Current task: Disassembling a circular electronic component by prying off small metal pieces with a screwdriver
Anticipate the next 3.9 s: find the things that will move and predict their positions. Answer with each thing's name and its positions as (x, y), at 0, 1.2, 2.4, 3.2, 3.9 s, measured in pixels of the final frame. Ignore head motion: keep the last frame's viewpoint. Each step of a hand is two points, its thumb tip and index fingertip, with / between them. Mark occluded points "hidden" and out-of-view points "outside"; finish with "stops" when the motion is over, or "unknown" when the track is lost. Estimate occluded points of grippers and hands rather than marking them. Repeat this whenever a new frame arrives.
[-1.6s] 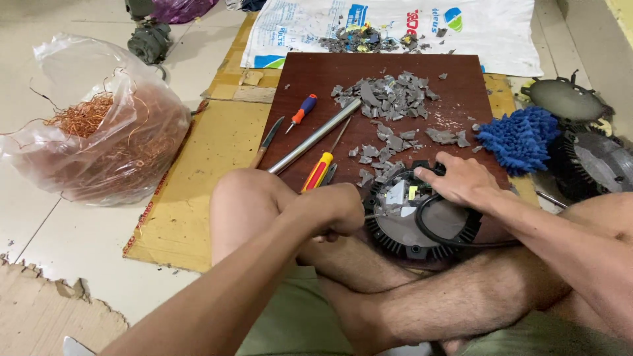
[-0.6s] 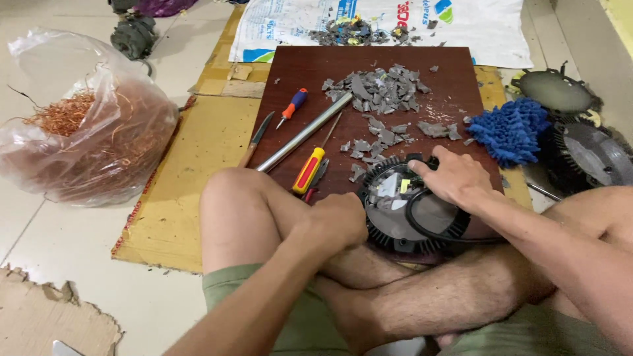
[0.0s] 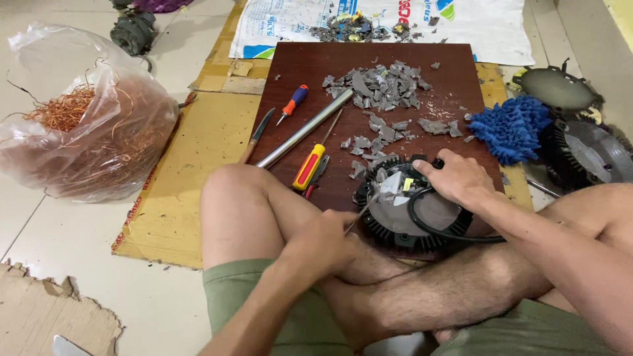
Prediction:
long thin-shafted screwdriver: (354, 221) (362, 212) (374, 213) (365, 199) hidden
left hand: (354, 239)/(359, 226) (353, 232)/(346, 238) (368, 225)/(375, 208) (336, 222)/(345, 223) (352, 205)/(358, 215)
right hand: (416, 159)/(437, 160) (383, 163)/(401, 155) (410, 155)/(432, 153) (394, 163)/(412, 158) (393, 162)/(412, 157)

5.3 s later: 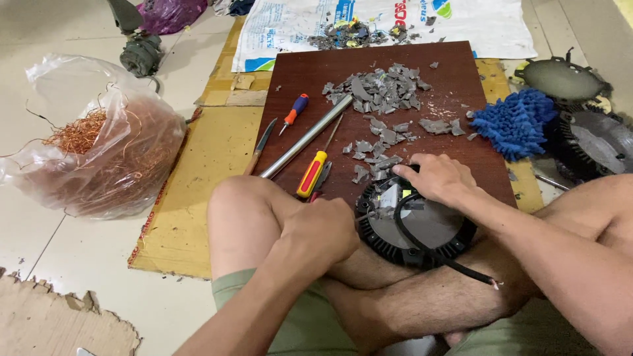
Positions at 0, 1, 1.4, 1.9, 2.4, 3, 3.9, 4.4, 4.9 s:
round black finned housing with cable: (415, 217) (418, 216) (417, 218) (418, 215) (415, 214) (431, 196) (423, 199) (439, 196) (425, 198)
long thin-shafted screwdriver: (361, 218) (368, 206) (357, 197) (377, 208) (367, 210) (389, 204) (382, 219) (364, 210) (373, 211)
left hand: (340, 229)/(339, 227) (349, 215)/(355, 216) (338, 210)/(354, 204) (363, 225)/(378, 218) (355, 223)/(365, 221) (369, 216)/(375, 221) (371, 240)/(382, 223) (350, 221)/(363, 213) (363, 213)/(357, 212)
right hand: (398, 163)/(408, 165) (401, 164)/(415, 165) (404, 164)/(417, 166) (427, 165)/(447, 170) (429, 166)/(442, 172) (421, 150)/(444, 151) (406, 198)/(411, 187) (427, 175)/(437, 149) (408, 181)/(425, 150)

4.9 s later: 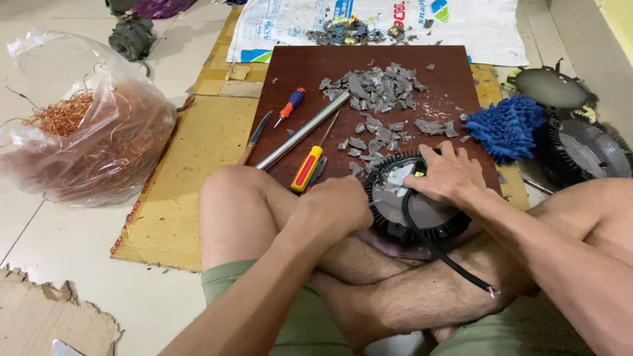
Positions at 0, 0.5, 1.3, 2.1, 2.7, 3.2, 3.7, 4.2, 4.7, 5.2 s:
round black finned housing with cable: (419, 197) (428, 191) (421, 198) (425, 196) (425, 198) (433, 201) (431, 200) (429, 197) (430, 192) (432, 193)
long thin-shafted screwdriver: (369, 208) (378, 209) hidden (377, 216) (382, 208) (354, 217) (361, 215) (371, 209) (381, 202) (383, 196)
gray broken fragment: hidden hidden hidden (396, 183) (396, 183) (394, 187) (429, 144) hidden hidden hidden
left hand: (360, 209)/(353, 208) (372, 242)/(375, 216) (376, 190)/(362, 192) (363, 249)/(373, 225) (376, 238)/(378, 216) (348, 230)/(352, 220) (358, 231)/(363, 218) (367, 201)/(358, 197) (374, 217)/(378, 214) (377, 208)/(384, 201)
right hand: (404, 179)/(422, 150) (419, 170)/(441, 147) (411, 175)/(425, 149) (421, 172)/(437, 148) (422, 173)/(439, 152) (382, 202)/(387, 184) (421, 141)/(427, 142) (416, 163)/(427, 148) (417, 161)/(435, 146) (418, 158)/(436, 145)

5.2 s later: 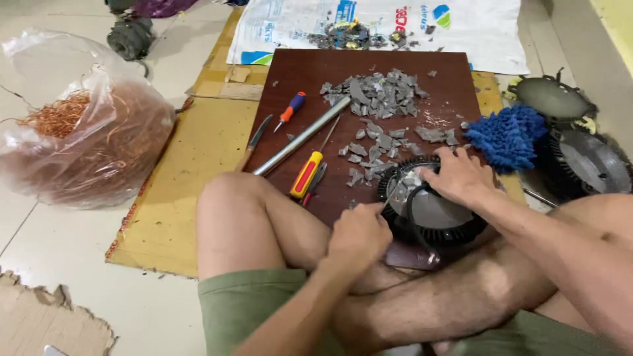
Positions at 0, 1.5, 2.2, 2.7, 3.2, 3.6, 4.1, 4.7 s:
round black finned housing with cable: (433, 202) (425, 208) (424, 212) (424, 209) (419, 218) (421, 215) (424, 214) (423, 208)
long thin-shafted screwdriver: (384, 205) (368, 208) (367, 220) (369, 209) (363, 220) (359, 227) (365, 225) (371, 223)
left hand: (378, 217)/(385, 210) (356, 220)/(368, 216) (349, 243)/(360, 239) (350, 211)/(345, 210) (357, 222)/(360, 229) (335, 245)/(346, 244) (374, 205)/(378, 212) (360, 247)/(368, 239)
right hand: (419, 166)/(437, 153) (414, 171)/(424, 155) (380, 204)/(391, 186) (413, 159)/(441, 154) (401, 171)/(424, 161) (419, 166)/(444, 161) (420, 166)/(440, 154) (424, 162)/(450, 162)

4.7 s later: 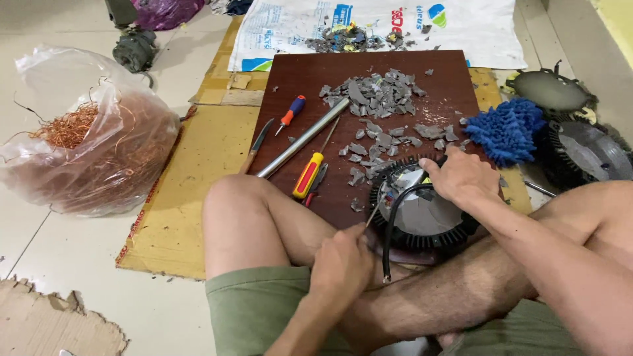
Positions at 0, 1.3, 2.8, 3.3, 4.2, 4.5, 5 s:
round black finned housing with cable: (422, 204) (425, 210) (418, 211) (417, 209) (425, 209) (436, 203) (440, 204)
long thin-shafted screwdriver: (371, 220) (373, 226) (373, 224) (360, 234) (380, 229) (404, 217) (399, 216)
left hand: (361, 244)/(369, 236) (373, 237)/(379, 234) (360, 233)/(369, 233) (353, 241)/(356, 233) (367, 239)/(382, 235) (406, 241)/(410, 229) (399, 231)/(397, 218)
right hand: (421, 159)/(447, 158) (418, 165)/(439, 164) (400, 190)/(424, 164) (399, 188)/(422, 161) (399, 184)/(415, 162) (423, 176)/(444, 157) (434, 173)/(460, 163)

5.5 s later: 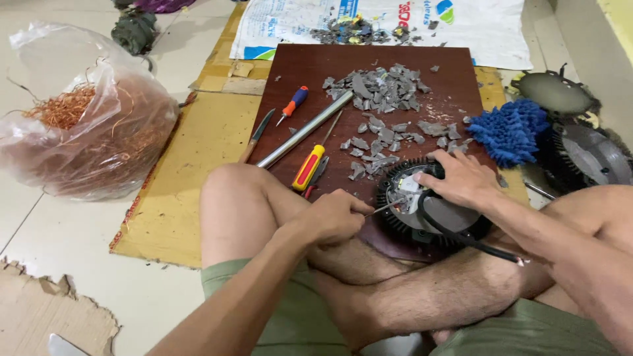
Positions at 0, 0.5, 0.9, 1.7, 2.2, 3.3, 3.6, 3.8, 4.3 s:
long thin-shafted screwdriver: (377, 211) (402, 219) (414, 220) (393, 208) (397, 203) (416, 218) (388, 205) (357, 207) (363, 214)
left hand: (362, 216)/(374, 212) (396, 244)/(410, 232) (421, 237)/(432, 224) (383, 214)/(394, 208) (380, 215)/(393, 214) (425, 224)/(426, 211) (387, 221)/(386, 207) (363, 225)/(363, 213) (358, 229)/(364, 223)
right hand: (415, 174)/(428, 158) (418, 174)/(435, 155) (423, 170)/(444, 155) (436, 170)/(461, 158) (434, 172)/(457, 158) (438, 173)/(462, 161) (405, 175)/(410, 156) (398, 193)/(396, 176) (403, 200)/(409, 190)

